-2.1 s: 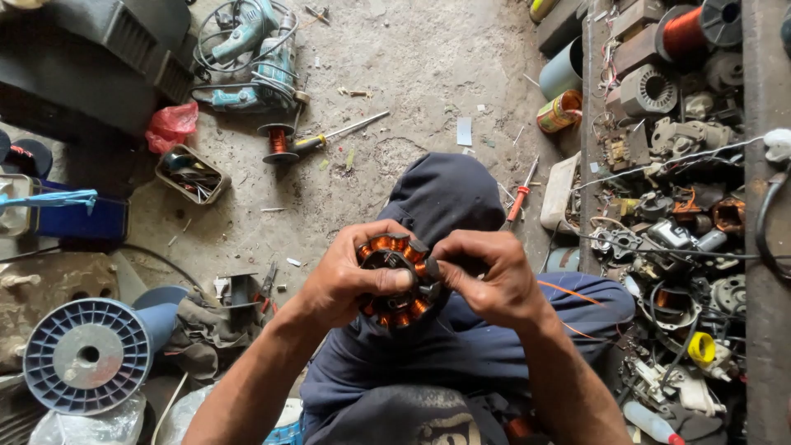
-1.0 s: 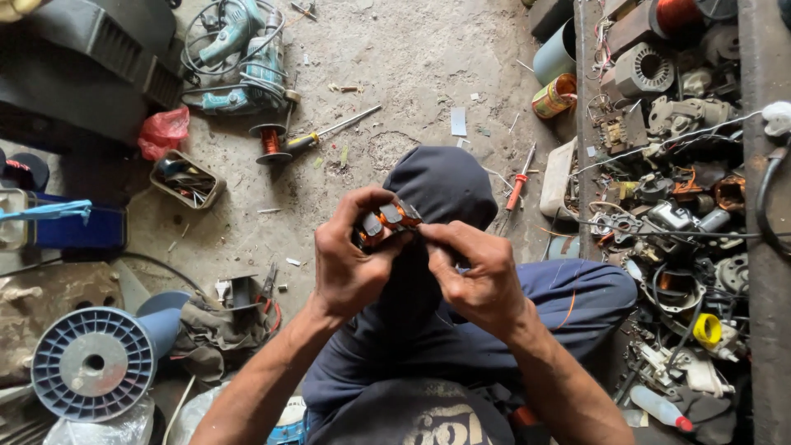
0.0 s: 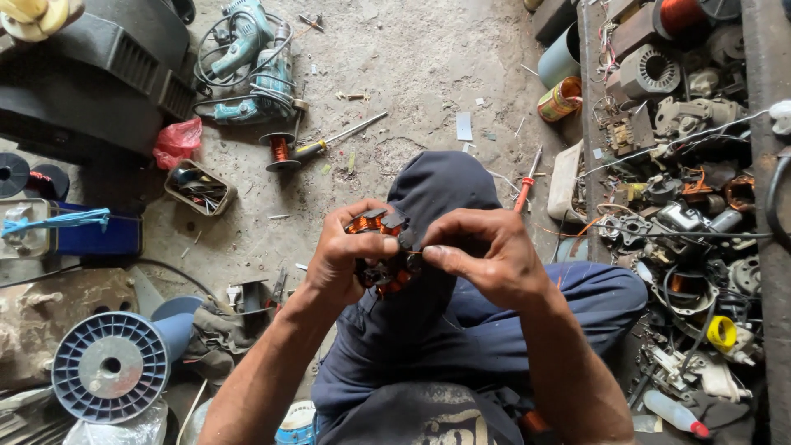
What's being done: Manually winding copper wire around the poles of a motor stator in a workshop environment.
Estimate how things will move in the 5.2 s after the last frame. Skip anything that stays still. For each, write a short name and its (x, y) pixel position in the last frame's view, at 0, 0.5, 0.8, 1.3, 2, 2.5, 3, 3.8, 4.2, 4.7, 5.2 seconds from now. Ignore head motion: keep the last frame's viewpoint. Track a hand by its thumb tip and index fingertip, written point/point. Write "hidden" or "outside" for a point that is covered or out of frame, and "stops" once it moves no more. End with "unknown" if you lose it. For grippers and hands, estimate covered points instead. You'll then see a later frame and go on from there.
motor stator with copper coils: (383, 253) (389, 270) (393, 278) (398, 267) (388, 223) (378, 245) (390, 273) (391, 282) (394, 242) (390, 232) (392, 258)
strand of copper wire: (567, 260) (552, 238) (544, 250) (549, 268) (538, 283) (589, 210) (565, 242) (564, 231) (541, 299) (536, 303) (433, 254)
left hand: (399, 245)/(397, 219) (392, 266)/(409, 244) (405, 276)/(414, 247) (422, 285)/(411, 227) (410, 235)/(391, 197) (401, 238)/(384, 203) (396, 262)/(410, 232) (410, 296)/(402, 237) (419, 255)/(409, 212) (421, 247)/(399, 211) (404, 248)/(405, 223)
right hand: (430, 255)/(428, 256) (418, 258)/(424, 264) (426, 255)/(425, 260) (431, 241)/(428, 244) (431, 236)/(418, 233) (431, 246)/(418, 251) (430, 275)/(426, 267) (430, 253)/(430, 257) (439, 247)/(430, 244) (437, 245)/(428, 245) (441, 262)/(437, 258)

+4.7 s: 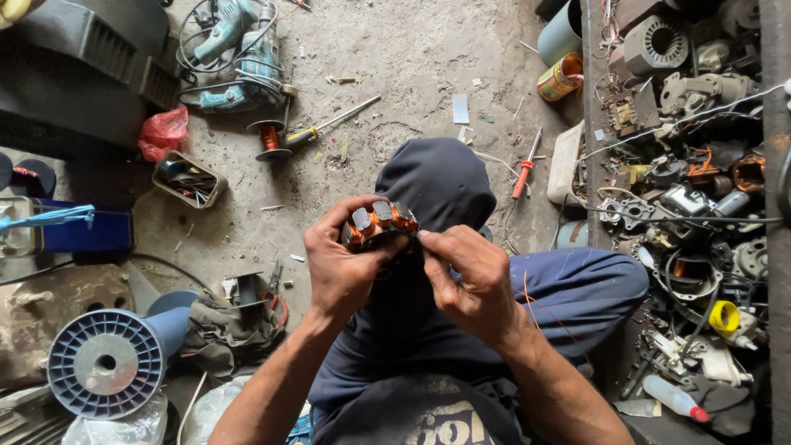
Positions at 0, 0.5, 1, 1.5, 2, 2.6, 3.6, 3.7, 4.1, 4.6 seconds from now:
motor stator with copper coils: (379, 227) (382, 254) (382, 269) (392, 266) (395, 221) (393, 213) (396, 229) (396, 230) (394, 236) (395, 243)
strand of copper wire: (528, 297) (423, 249) (424, 253) (427, 256) (429, 217) (430, 221) (439, 225) (438, 226) (439, 231) (439, 236)
left hand: (411, 241)/(388, 205) (393, 243)/(395, 217) (390, 264)/(397, 232) (415, 287)/(405, 248) (415, 227)/(404, 196) (420, 226)/(406, 192) (410, 225)/(411, 194) (407, 226)/(409, 197) (417, 229)/(411, 194) (416, 239)/(412, 202)
right hand: (426, 240)/(417, 239) (431, 256)/(427, 253) (419, 262)/(424, 263) (430, 241)/(426, 246) (439, 227)/(426, 220) (435, 229)/(427, 226) (449, 243)/(438, 232) (452, 247)/(441, 234) (438, 238)/(439, 231) (438, 237)/(438, 235)

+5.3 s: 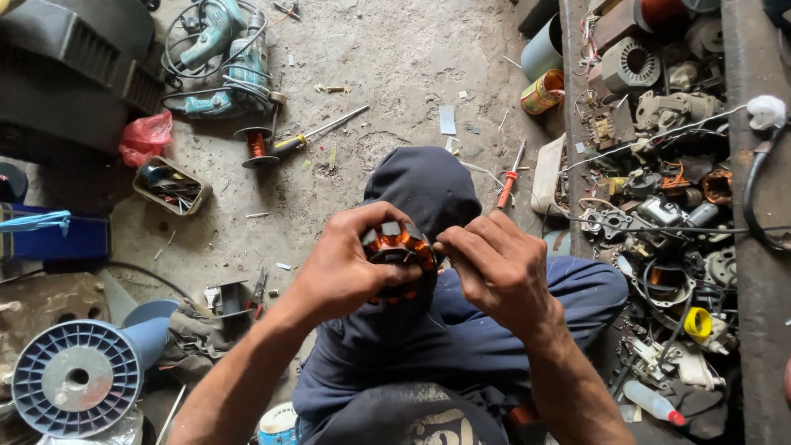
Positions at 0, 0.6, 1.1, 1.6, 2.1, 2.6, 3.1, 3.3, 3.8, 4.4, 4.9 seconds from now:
motor stator with copper coils: (398, 258) (394, 240) (394, 249) (393, 272) (407, 246) (399, 255) (400, 274) (404, 277) (411, 255) (409, 248) (403, 275)
strand of copper wire: (438, 248) (436, 249) (436, 255) (435, 264) (444, 252) (443, 261) (441, 267) (439, 262) (449, 263) (450, 263) (443, 278)
left hand: (420, 278)/(415, 239) (421, 254)/(403, 215) (425, 259)/(409, 221) (424, 281)/(417, 241) (429, 261)/(423, 227) (427, 263)/(414, 227) (434, 290)/(423, 250) (432, 301)/(428, 262) (423, 279)/(422, 239) (431, 266)/(422, 233) (431, 280)/(421, 243)
right hand: (442, 230)/(440, 239) (450, 258)/(438, 254) (441, 264)/(433, 260) (434, 265)/(437, 268) (455, 252)/(444, 256) (448, 270)/(442, 268) (433, 270)/(436, 275) (440, 257)/(442, 261) (466, 281)/(455, 267) (462, 271)/(448, 266) (443, 286)/(445, 278)

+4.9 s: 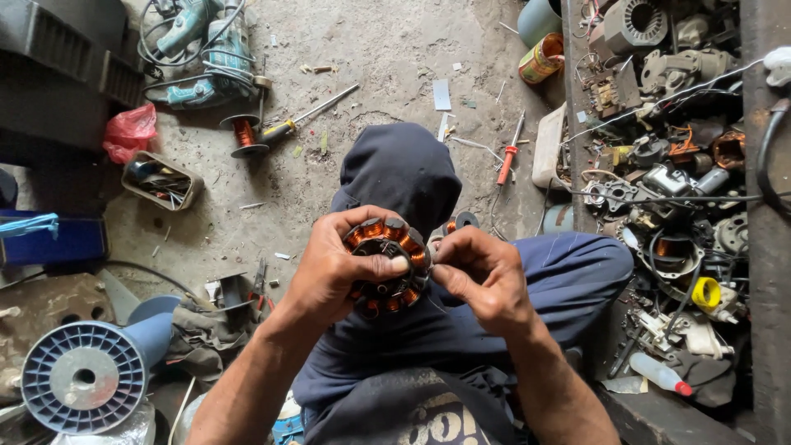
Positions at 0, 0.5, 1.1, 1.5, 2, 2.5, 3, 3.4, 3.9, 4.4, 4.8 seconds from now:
motor stator with copper coils: (387, 265) (395, 280) (400, 249) (393, 252) (394, 275) (394, 285) (398, 253) (396, 251) (395, 281) (387, 292) (392, 278)
strand of copper wire: (433, 265) (433, 260) (440, 259) (435, 263) (439, 277) (434, 265) (436, 255) (435, 264) (439, 290) (431, 279) (426, 265)
left hand: (416, 269)/(406, 229) (424, 304)/(418, 263) (419, 269)/(413, 232) (414, 267)/(406, 227) (415, 273)/(412, 238) (421, 306)/(413, 266) (417, 270)/(414, 237) (413, 270)/(407, 230) (414, 281)/(415, 244) (411, 302)/(414, 260) (415, 303)/(407, 268)
right hand: (432, 273)/(434, 264) (436, 255)/(437, 256) (454, 280)/(444, 265) (450, 288)/(437, 273) (438, 281)/(439, 270) (434, 263)/(432, 262) (445, 260)/(431, 256) (447, 284)/(437, 268) (447, 296)/(441, 284) (420, 287)/(422, 286) (431, 258)/(429, 259)

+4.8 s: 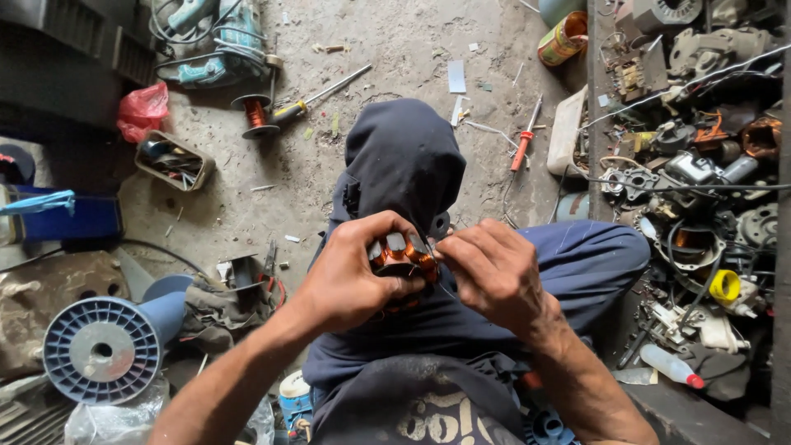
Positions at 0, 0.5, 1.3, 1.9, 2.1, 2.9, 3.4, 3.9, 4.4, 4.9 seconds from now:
motor stator with copper coils: (400, 265) (398, 215) (382, 205) (388, 236) (389, 244) (398, 271) (400, 220) (386, 203) (375, 212) (384, 250)
strand of copper wire: (435, 251) (429, 219) (421, 209) (431, 239) (428, 239) (435, 242) (437, 216) (427, 208) (420, 219) (418, 248)
left hand: (423, 289)/(416, 254) (409, 212)/(407, 190) (428, 197)/(401, 177) (404, 227)/(407, 205) (405, 237)/(413, 212) (416, 285)/(415, 245) (422, 231)/(412, 185) (411, 207)/(391, 163) (410, 209)/(386, 184) (385, 256)/(401, 221)
right hand: (440, 244)/(438, 245) (439, 234)/(429, 224) (428, 215)/(414, 212) (435, 243)/(434, 246) (423, 247)/(427, 252) (434, 233)/(429, 235) (453, 222)/(438, 219) (438, 216)/(426, 212) (428, 225)/(420, 218) (420, 261)/(425, 267)

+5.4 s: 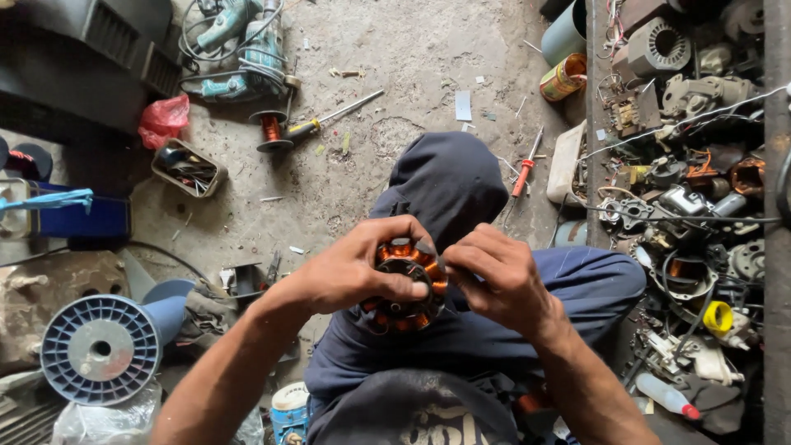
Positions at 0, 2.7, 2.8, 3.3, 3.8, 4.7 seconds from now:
motor stator with copper coils: (403, 286) (477, 295) (477, 310) (435, 337) (436, 374) (428, 331)
strand of copper wire: (445, 260) hidden hidden (435, 357) (422, 397) (491, 332)
left hand: (425, 301)/(429, 267) (456, 262)/(493, 256) (468, 282)/(500, 278) (445, 368)/(454, 333) (444, 415)/(452, 372) (423, 353)/(475, 292)

